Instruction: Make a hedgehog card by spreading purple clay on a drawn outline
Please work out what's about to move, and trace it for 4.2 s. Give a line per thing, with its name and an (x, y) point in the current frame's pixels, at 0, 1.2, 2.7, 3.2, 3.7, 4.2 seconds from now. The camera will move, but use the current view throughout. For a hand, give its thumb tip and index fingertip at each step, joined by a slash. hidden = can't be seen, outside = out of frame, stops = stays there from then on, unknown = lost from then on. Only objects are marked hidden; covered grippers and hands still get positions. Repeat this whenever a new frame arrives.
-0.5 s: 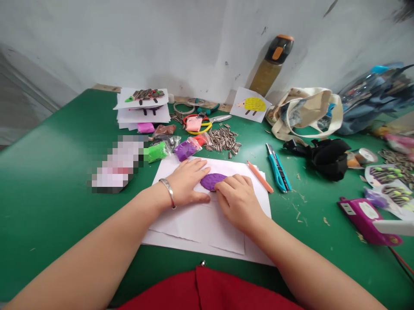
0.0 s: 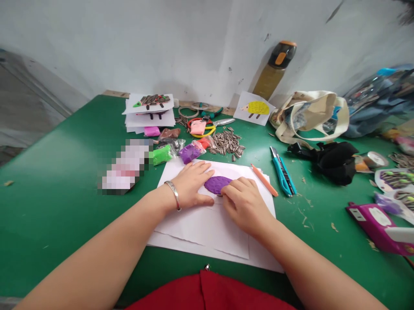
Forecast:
dark striped sunflower seed: (220, 195) (237, 193) (241, 181) (236, 182) (234, 179) (232, 177)
right hand: (225, 195)/(224, 199) (244, 189)/(239, 196) (247, 182)/(241, 189) (241, 182)/(235, 186) (240, 180)/(233, 184) (239, 179)/(232, 182)

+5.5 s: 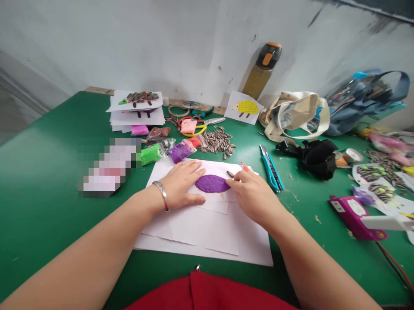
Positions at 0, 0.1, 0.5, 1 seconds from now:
right hand: (239, 185)/(226, 185) (238, 187)/(227, 186) (235, 187)/(221, 183) (232, 186)/(218, 178)

